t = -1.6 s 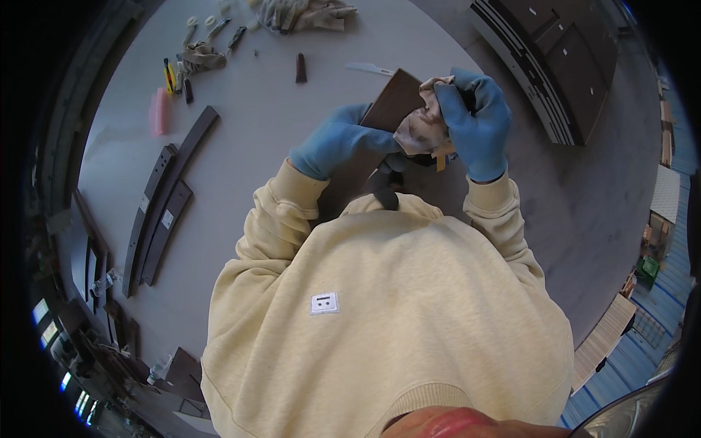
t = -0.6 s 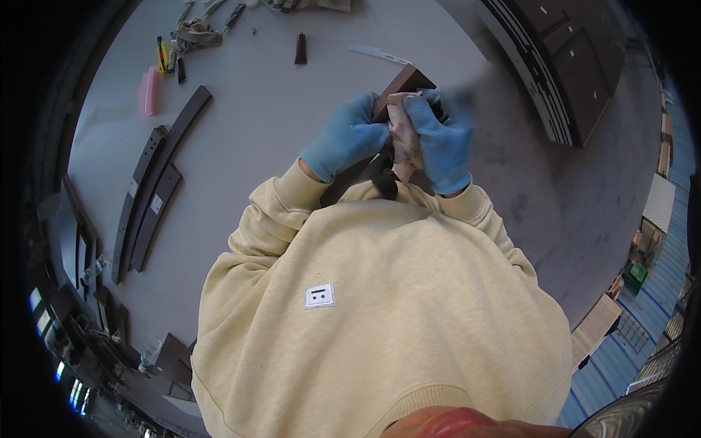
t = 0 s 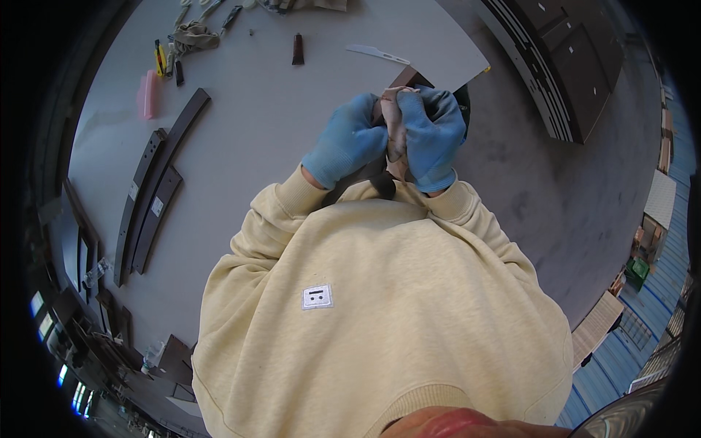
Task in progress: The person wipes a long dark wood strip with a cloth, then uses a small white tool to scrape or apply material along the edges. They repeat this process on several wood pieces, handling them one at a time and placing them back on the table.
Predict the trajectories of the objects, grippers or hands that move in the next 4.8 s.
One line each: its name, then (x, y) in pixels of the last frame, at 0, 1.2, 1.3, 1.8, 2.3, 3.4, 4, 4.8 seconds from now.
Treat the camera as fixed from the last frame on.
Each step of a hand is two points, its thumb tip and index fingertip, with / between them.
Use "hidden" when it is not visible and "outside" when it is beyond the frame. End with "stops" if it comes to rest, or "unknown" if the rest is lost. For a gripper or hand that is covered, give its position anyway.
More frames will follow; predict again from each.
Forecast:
long dark wood strip: (353, 180) (312, 177) (301, 182) (254, 207) (290, 195) (293, 145) (285, 152) (263, 164)
stained beige cloth: (394, 129) (423, 120) (415, 108) (317, 88) stops
small white scraper tool: (377, 54) (377, 54) (377, 54) (377, 54) (377, 54) (362, 52) (365, 43) (387, 56)
left hand: (390, 128)/(392, 113) (366, 122)/(378, 118) (358, 125)/(371, 122) (316, 137)/(334, 133) (346, 154)/(347, 154) (324, 144)/(319, 115) (315, 153)/(303, 120) (306, 49)/(296, 49)
right hand: (407, 92)/(406, 97) (449, 78)/(450, 85) (437, 70)/(438, 77) (347, 65)/(337, 68) (364, 106)/(361, 109) (382, 58)/(379, 50) (383, 49)/(379, 44) (396, 66)/(385, 55)

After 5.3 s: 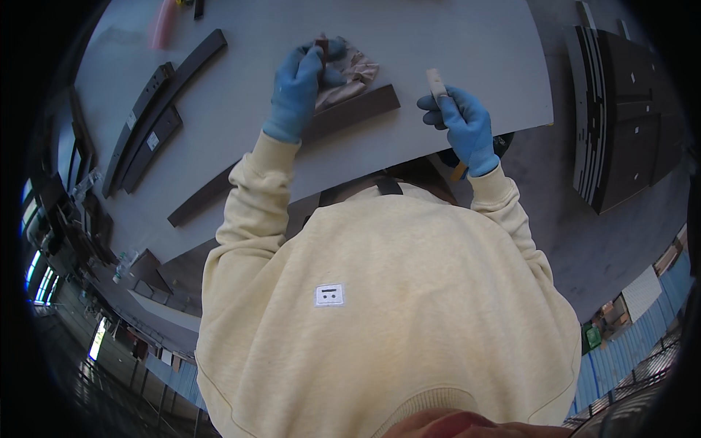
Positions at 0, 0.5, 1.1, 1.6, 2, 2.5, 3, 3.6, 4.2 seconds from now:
long dark wood strip: (301, 132) (301, 132) (301, 132) (301, 132) (301, 132) (237, 295) (247, 341) (260, 347) (259, 371)
stained beige cloth: (352, 74) (352, 74) (352, 74) (352, 74) (339, 72) (340, 92) (340, 92) (340, 92) (341, 86)
small white scraper tool: (437, 85) (420, 95) (418, 85) (400, 23) (421, 54) stops
small brown tube: (321, 50) (345, 123) (292, 97) (264, 69) stops
left hand: (316, 50)/(331, 49) (347, 119)/(367, 126) (302, 99)/(293, 86) (279, 86)/(256, 76) (304, 153)/(327, 146) (254, 226)/(268, 197) (251, 279)/(260, 254) (255, 286)/(260, 264) (249, 310)/(248, 284)
right hand: (441, 96)/(430, 87) (428, 104)/(418, 88) (418, 92)/(417, 86) (387, 78)/(381, 49) (339, 120)/(324, 106) (372, 151)/(338, 134) (328, 281)/(316, 280) (317, 290)/(320, 288) (313, 185)/(311, 177)

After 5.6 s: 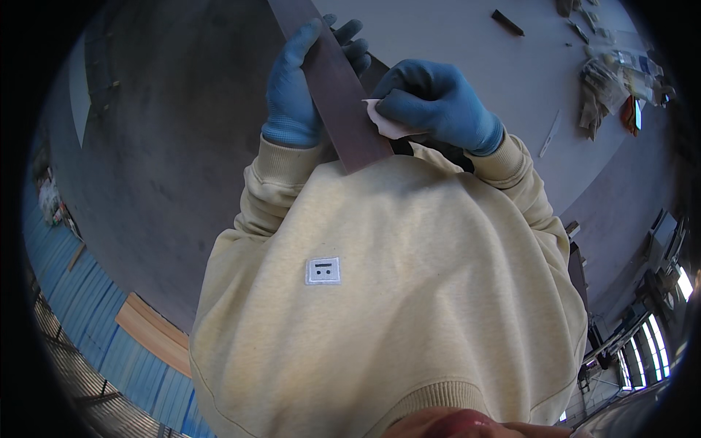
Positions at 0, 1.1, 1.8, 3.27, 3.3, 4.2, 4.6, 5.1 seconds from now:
stained beige cloth: (390, 120) (387, 109) (377, 117) (378, 122) (378, 122) (397, 128) (399, 99) (384, 118)
left hand: (311, 29)/(332, 23) (314, 22)/(336, 19) (312, 22)/(339, 20) (318, 22)/(347, 26) (318, 22)/(346, 25) (316, 21)/(344, 24) (311, 14)/(336, 14) (312, 15)/(338, 17)
right hand: (382, 104)/(378, 103) (394, 95)/(355, 49) (387, 105)/(344, 67) (390, 111)/(355, 74) (391, 112)/(355, 74) (403, 101)/(371, 59) (410, 80)/(393, 44) (390, 96)/(371, 50)

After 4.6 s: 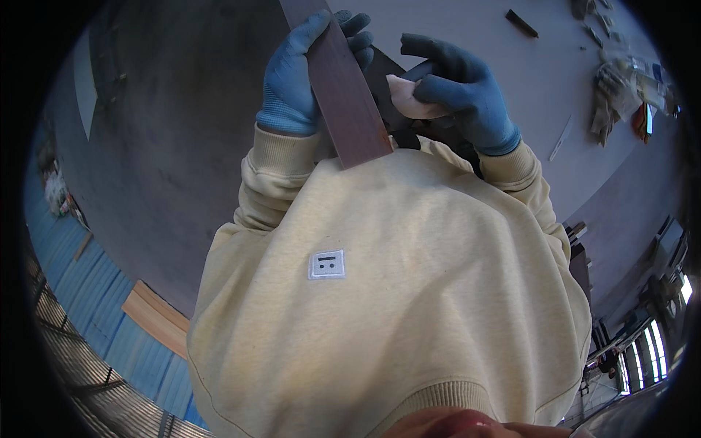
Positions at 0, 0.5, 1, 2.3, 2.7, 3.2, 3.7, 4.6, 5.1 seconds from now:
long dark wood strip: (324, 46) (326, 44) (325, 37) (359, 20) (395, 10) (403, 2) outside (435, 0) (444, 25)
stained beige cloth: (410, 101) (395, 122) (396, 122) (461, 93) (548, 96) (569, 80) stops
left hand: (320, 18)/(346, 16) (321, 18)/(348, 19) (329, 18)/(360, 27) (363, 5)/(392, 12) (411, 10)/(433, 22) (420, 5)/(443, 17) (469, 49)/(464, 56) outside (414, 20)/(442, 6)
right hand: (422, 87)/(404, 48) (402, 106)/(382, 56) (406, 110)/(390, 50) (532, 82)/(528, 58) (610, 78)/(612, 68) (541, 75)/(551, 63) (510, 94)/(500, 86) (515, 110)/(510, 106) (525, 130)/(520, 125)

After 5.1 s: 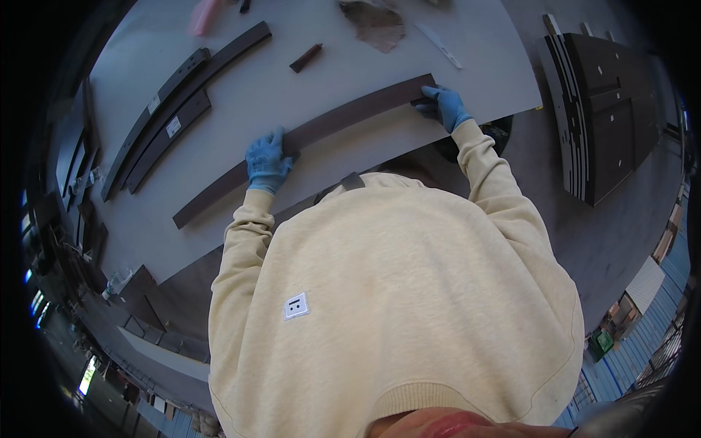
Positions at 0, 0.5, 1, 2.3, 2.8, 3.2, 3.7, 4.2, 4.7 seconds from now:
long dark wood strip: (300, 136) (339, 134) (363, 127) (389, 123) (363, 132) (347, 142) (343, 143) (355, 134) (355, 134)
small white scraper tool: (439, 45) (439, 45) (439, 45) (439, 45) (439, 45) (439, 45) (439, 45) (439, 45) (413, 31)
left hand: (291, 156)/(281, 129) (321, 161)/(309, 133) (329, 160)/(322, 129) (330, 166)/(321, 140) (319, 168)/(308, 143) (315, 170)/(307, 145) (317, 170)/(306, 143) (320, 99)/(303, 77) (318, 65)/(306, 56)
right hand: (424, 87)/(418, 88) (449, 90)/(443, 91) (464, 93)/(459, 93) (481, 78)/(473, 83) (459, 90)/(453, 94) (449, 100)/(444, 103) (446, 103)/(443, 106) (443, 51)/(446, 45) (427, 40)/(425, 37)

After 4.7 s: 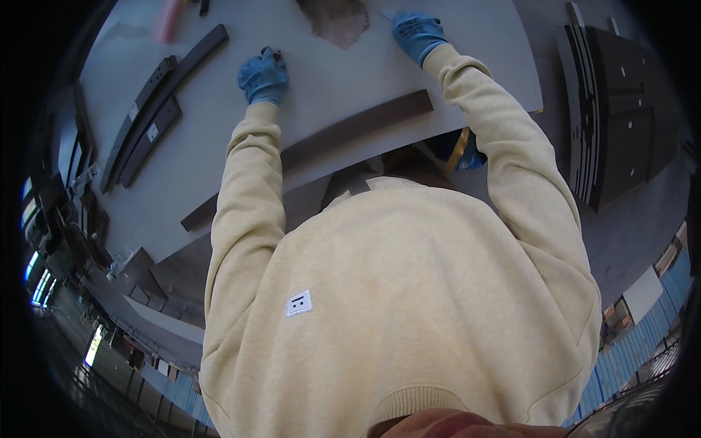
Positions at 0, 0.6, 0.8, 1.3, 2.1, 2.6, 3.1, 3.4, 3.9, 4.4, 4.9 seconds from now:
small white scraper tool: (390, 16) (384, 35) (392, 46) (471, 70) (465, 75) (461, 75) (333, 153) (299, 179) (289, 195) (289, 188) (290, 189)
small brown tube: (274, 56) (280, 82) (280, 97) (339, 119) (350, 130) (337, 138) (298, 171) (283, 183) stops
left hand: (281, 62)/(269, 54) (283, 90)/(290, 74) (288, 99)/(294, 84) (342, 123)/(353, 114) (363, 128)/(367, 124) (345, 143)/(354, 131) (298, 180)/(309, 164) (283, 199)/(287, 181) (276, 203)/(279, 188) stops
right hand: (406, 26)/(405, 23) (392, 48)/(384, 41) (403, 56)/(392, 50) (471, 77)/(468, 66) (465, 83)/(464, 70) (461, 84)/(456, 69) (361, 151)/(338, 135) (332, 175)/(308, 159) (323, 186)/(295, 171) stops

